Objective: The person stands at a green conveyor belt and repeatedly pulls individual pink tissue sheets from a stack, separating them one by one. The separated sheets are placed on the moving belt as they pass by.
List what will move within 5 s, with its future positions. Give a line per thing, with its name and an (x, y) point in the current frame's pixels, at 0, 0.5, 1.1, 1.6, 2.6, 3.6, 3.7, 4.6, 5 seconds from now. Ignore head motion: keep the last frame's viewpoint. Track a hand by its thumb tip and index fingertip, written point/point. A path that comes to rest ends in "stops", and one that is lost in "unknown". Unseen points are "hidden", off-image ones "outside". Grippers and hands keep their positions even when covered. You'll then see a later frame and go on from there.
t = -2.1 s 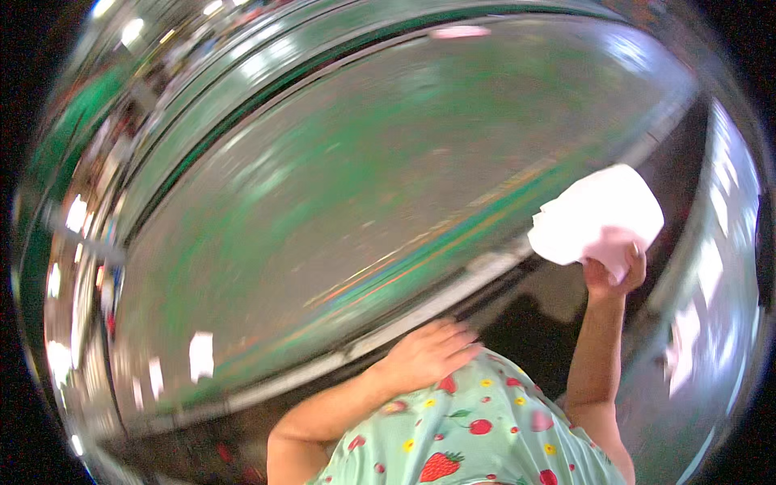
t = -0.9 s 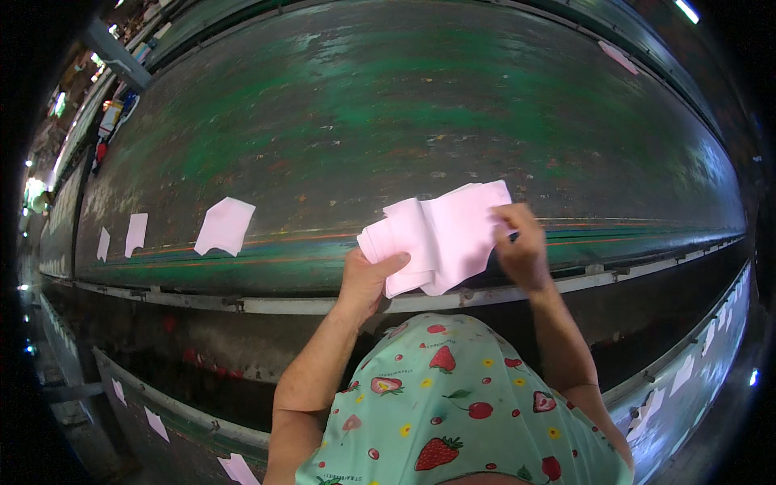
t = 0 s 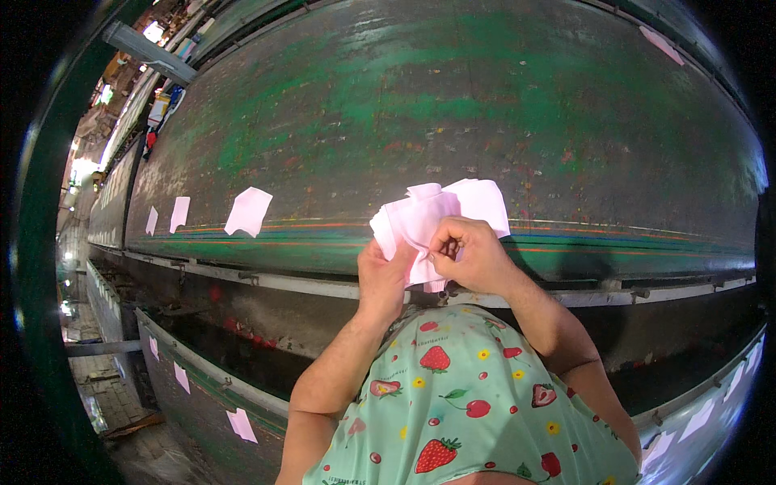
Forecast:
stack of pink sheets: (430, 226) (430, 221) (410, 226) (401, 221) (397, 220) (376, 206) (374, 205) (357, 198) (298, 202)
left hand: (411, 237)/(412, 229) (401, 250)/(400, 237) (344, 242)/(339, 228) (361, 224)/(357, 212) (346, 247)/(342, 234) (341, 229)/(346, 217) (341, 227)/(346, 217) (332, 236)/(335, 220) (291, 240)/(291, 220)
right hand: (434, 258)/(439, 254) (419, 257)/(422, 256) (415, 233)/(408, 231) (370, 252)/(371, 238) (478, 172)/(469, 161) (345, 239)/(347, 230) (348, 237)/(351, 227) (341, 236)/(344, 229) (306, 245)/(300, 223)

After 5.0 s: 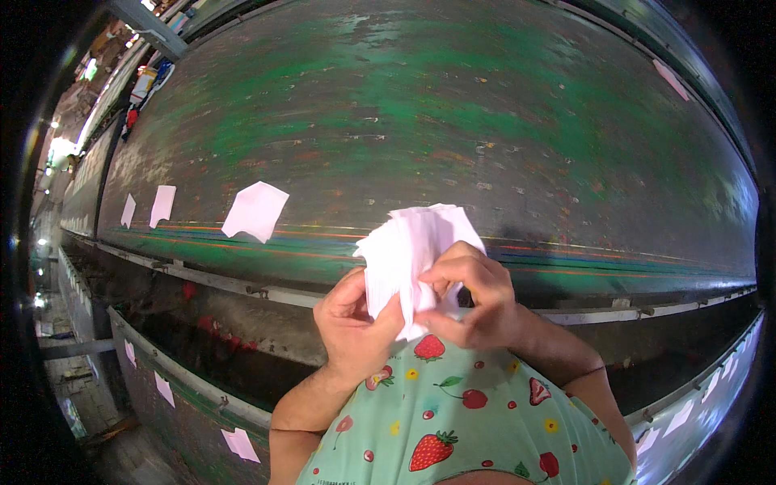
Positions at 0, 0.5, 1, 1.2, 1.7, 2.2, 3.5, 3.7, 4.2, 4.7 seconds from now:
stack of pink sheets: (412, 255) (401, 259) (395, 269) (396, 270) (398, 274) (358, 275) (304, 266) (319, 259) (334, 266) (383, 292)
pink cut sheet: hidden hidden hidden hidden hidden (457, 226) (273, 175) stops
left hand: (398, 296)/(395, 272) (392, 286)/(391, 267) (392, 297)/(387, 278) (391, 300)/(384, 278) (392, 300)/(384, 282) (332, 293)/(335, 277) (290, 260)/(304, 240) (334, 251)/(344, 245) (352, 271)/(361, 266) (399, 304)/(399, 294)
right hand: (427, 307)/(432, 287) (413, 296)/(415, 285) (407, 307)/(414, 302) (405, 309)/(411, 305) (417, 302)/(420, 295) (495, 197)/(492, 182) (325, 234)/(327, 223) (343, 269)/(343, 246) (374, 277)/(374, 272) (435, 280)/(425, 275)

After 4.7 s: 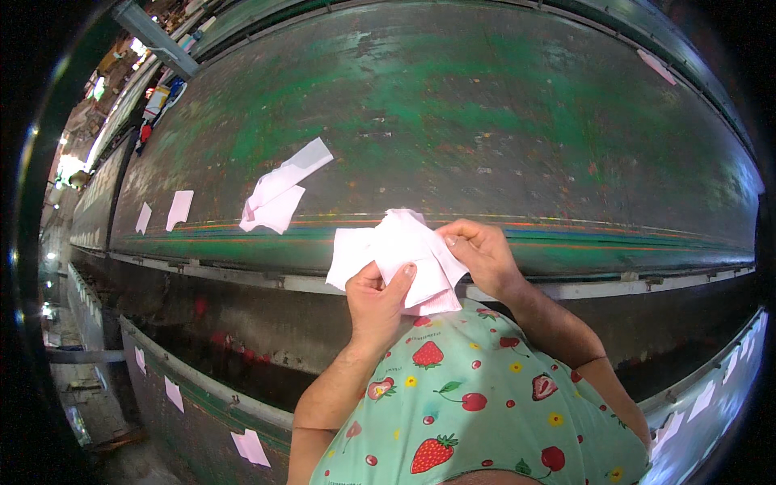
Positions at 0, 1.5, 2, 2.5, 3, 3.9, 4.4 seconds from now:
stack of pink sheets: (395, 257) (381, 250) (610, 238) (599, 244) (588, 245) (619, 238) (666, 247)
left hand: (411, 268)/(410, 260) (320, 253)/(356, 217) (607, 247)/(606, 239) (606, 252)/(603, 247) (600, 249)/(598, 243) (626, 237)/(622, 224) (665, 264)/(668, 256)
right hand: (444, 244)/(434, 240) (596, 223)/(595, 205) (629, 255)/(632, 243) (617, 251)/(623, 246) (623, 233)/(619, 224) (635, 253)/(638, 252) (673, 262)/(675, 261)

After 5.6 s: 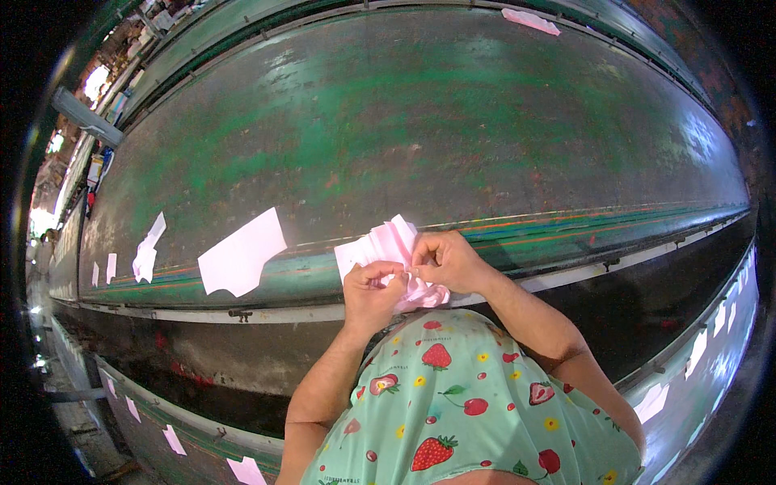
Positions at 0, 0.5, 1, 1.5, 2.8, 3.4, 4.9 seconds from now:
stack of pink sheets: (388, 255) (385, 257) (384, 256) (246, 295) (538, 234) (532, 241) (507, 249)
pink cut sheet: hidden hidden hidden (510, 179) (415, 217) stops
left hand: (404, 276)/(403, 272) (397, 277)/(397, 273) (390, 276)/(390, 273) (194, 322)/(213, 279) (544, 248)/(546, 240) (548, 246)/(516, 216) (534, 250)/(515, 234)
right hand: (415, 274)/(419, 270) (408, 276)/(412, 272) (413, 269)/(419, 266) (528, 157)/(530, 133) (566, 238)/(560, 229) (556, 243)/(562, 238) (537, 237)/(536, 241)

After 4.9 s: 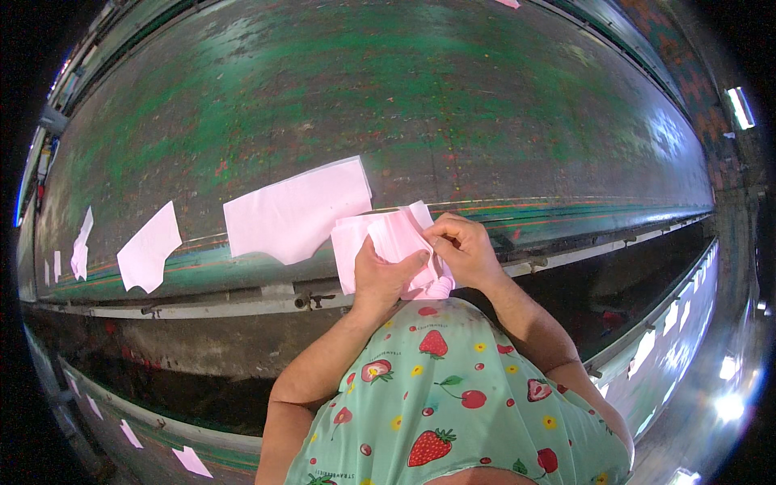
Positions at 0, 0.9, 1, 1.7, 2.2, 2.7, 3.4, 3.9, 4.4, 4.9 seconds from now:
stack of pink sheets: (392, 249) (388, 251) (387, 248) (446, 233) (476, 299) (535, 234) (597, 219) (613, 223) stops
pink cut sheet: hidden hidden hidden (566, 161) (537, 165) (512, 174) stops
left hand: (424, 253)/(404, 231) (386, 263)/(374, 256) (387, 263)/(374, 254) (419, 270)/(405, 232) (467, 331)/(438, 281) (534, 254)/(516, 224) (598, 236)/(596, 224) (619, 233)/(617, 228) (615, 236)/(615, 231) (612, 235)/(613, 227)
right hand: (431, 237)/(430, 240) (415, 251)/(417, 252) (417, 253)/(418, 251) (607, 170)/(611, 154) (535, 162)/(532, 145) (535, 216)/(528, 206) (613, 234)/(619, 228) (617, 211)/(612, 202) (622, 234)/(621, 230) (617, 234)/(617, 234)

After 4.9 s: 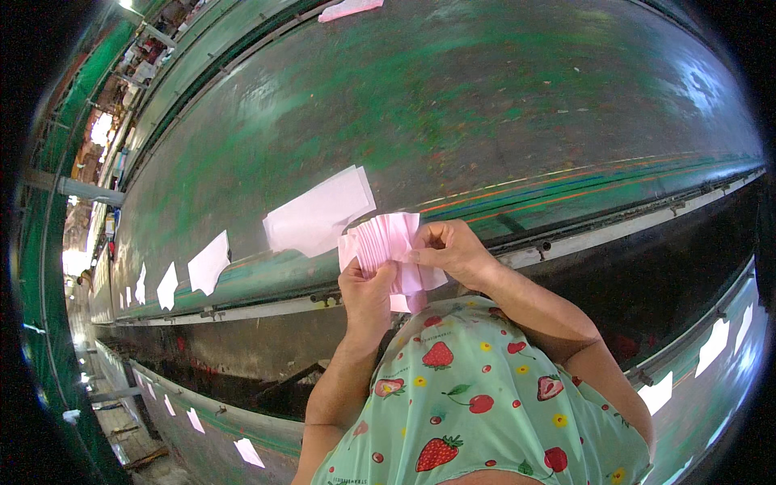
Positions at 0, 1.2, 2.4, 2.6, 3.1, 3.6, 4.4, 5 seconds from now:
stack of pink sheets: (388, 251) (314, 237) (553, 198) (547, 193) (526, 195) (514, 199) (597, 216) (662, 170)
pink cut sheet: hidden hidden hidden hidden hidden (543, 184) (641, 139) (668, 137)
left hand: (389, 262)/(391, 249) (271, 251)/(297, 218) (554, 208)/(551, 195) (551, 202)/(543, 188) (532, 200)/(518, 186) (520, 210)/(511, 200) (590, 201)/(569, 181) (664, 178)/(656, 165)
right hand: (410, 257)/(418, 256) (492, 169)/(484, 162) (582, 208)/(583, 204) (573, 202)/(574, 200) (547, 202)/(542, 198) (553, 197)/(553, 192) (683, 149)/(681, 137) (679, 170)/(678, 160)

